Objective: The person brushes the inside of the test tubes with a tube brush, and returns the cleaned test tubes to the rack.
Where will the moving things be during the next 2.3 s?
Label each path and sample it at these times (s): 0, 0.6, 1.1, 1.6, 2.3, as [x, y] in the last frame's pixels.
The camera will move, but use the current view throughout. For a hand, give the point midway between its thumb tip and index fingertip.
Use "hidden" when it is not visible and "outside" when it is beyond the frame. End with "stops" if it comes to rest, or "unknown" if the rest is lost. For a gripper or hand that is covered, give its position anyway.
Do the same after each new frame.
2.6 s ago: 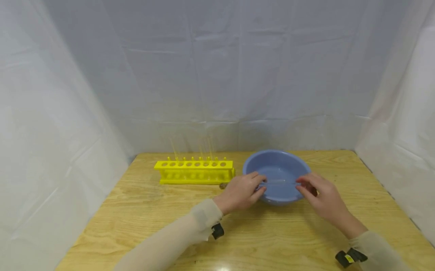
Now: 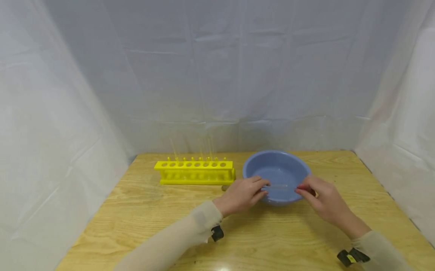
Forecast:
tube brush with wire handle: [263, 187] [262, 185] [261, 186] [262, 185] [283, 180]
clear glass test tube: [255, 187] [255, 185] [254, 187] [254, 186] [243, 184]
left hand: [262, 188] [262, 185] [261, 187] [259, 187] [243, 186]
right hand: [288, 190] [290, 188] [291, 187] [293, 183] [319, 179]

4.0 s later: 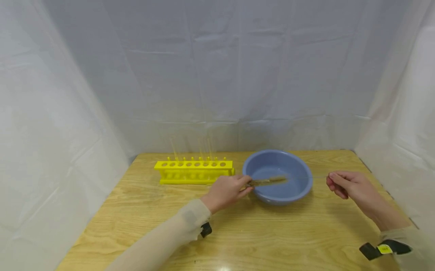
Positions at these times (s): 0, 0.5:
tube brush with wire handle: [289, 178] [278, 179]
right hand: [319, 178] [309, 179]

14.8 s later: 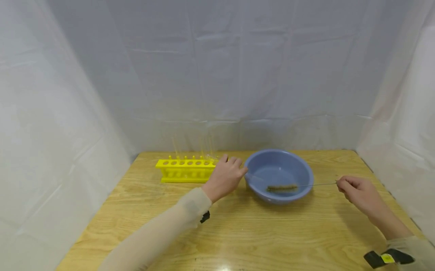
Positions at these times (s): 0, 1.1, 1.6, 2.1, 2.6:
clear glass test tube: [235, 169] [237, 160] [238, 164] [235, 159] hidden

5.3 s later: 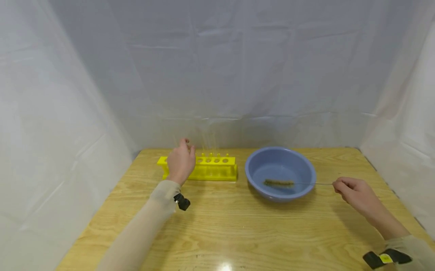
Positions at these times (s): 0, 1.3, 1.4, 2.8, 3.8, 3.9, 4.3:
clear glass test tube: [205, 151] [205, 151] [205, 151] [205, 151] [203, 150] [203, 147] [201, 140]
left hand: [187, 143] [184, 139] [183, 139] [201, 145] [201, 140] [200, 137] [196, 130]

